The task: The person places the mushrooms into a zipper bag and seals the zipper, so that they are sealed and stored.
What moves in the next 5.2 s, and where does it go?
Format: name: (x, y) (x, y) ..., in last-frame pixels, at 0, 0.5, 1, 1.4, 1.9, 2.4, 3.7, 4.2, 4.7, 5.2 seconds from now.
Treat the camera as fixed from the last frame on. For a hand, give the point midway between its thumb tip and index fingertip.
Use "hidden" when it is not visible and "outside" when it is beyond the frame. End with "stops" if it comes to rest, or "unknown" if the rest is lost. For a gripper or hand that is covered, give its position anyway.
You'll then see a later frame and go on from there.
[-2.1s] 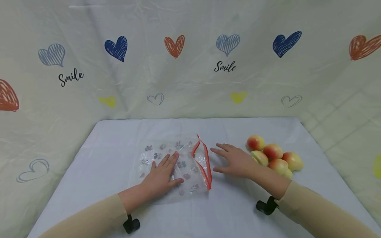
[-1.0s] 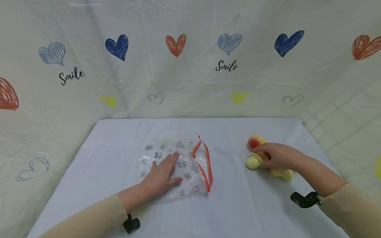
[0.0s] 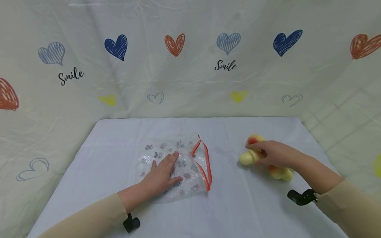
red and yellow mushroom: (252, 157) (223, 160) (209, 165) (206, 162) (202, 164) (197, 165) (192, 168) (194, 167) (195, 167) hidden
right hand: (255, 157) (227, 161) (213, 165) (209, 162) (207, 163) (204, 163) (203, 165) (207, 166) (209, 167) (207, 164)

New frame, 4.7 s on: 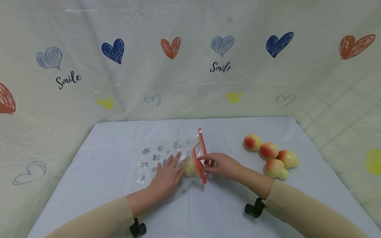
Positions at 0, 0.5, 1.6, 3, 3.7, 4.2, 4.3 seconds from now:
red and yellow mushroom: (252, 142) (252, 142) (250, 141) (215, 154) (204, 157) stops
right hand: (206, 167) (204, 164) (250, 143) (218, 153) (210, 158) stops

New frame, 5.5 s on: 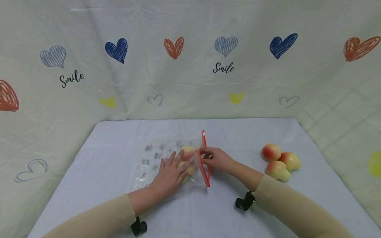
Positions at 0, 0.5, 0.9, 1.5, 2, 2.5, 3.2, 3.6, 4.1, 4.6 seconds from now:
red and yellow mushroom: (271, 152) (271, 152) (271, 152) (271, 152) (269, 150) (269, 150) (261, 145) (246, 145) (230, 150) (216, 157)
right hand: (204, 158) (215, 152) (238, 144) (268, 146) (269, 152) (269, 153) (262, 147) (247, 147) (231, 152) (216, 159)

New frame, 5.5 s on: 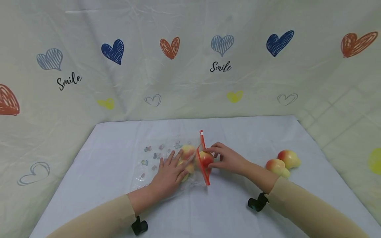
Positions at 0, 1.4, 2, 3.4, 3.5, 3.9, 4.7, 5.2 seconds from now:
red and yellow mushroom: (205, 159) (193, 159) stops
red and yellow mushroom: (277, 168) (277, 168) (277, 168) (277, 168) (277, 168) (277, 168) (275, 170) (267, 168)
right hand: (210, 161) (204, 158) (205, 159) (257, 152) (262, 155) (274, 166) (276, 174) (267, 169)

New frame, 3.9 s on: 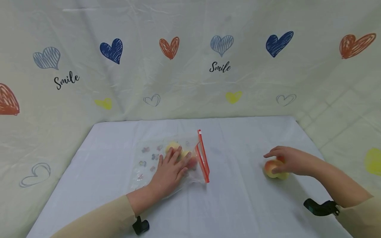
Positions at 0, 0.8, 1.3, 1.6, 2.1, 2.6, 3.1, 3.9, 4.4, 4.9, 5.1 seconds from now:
red and yellow mushroom: (275, 169) (274, 171) (267, 169) (256, 163) (234, 157) (213, 157) (208, 160) (200, 162) (195, 161) stops
right hand: (273, 166) (275, 174) (266, 170) (258, 164) (236, 156) (216, 154) (211, 158) (209, 160) stops

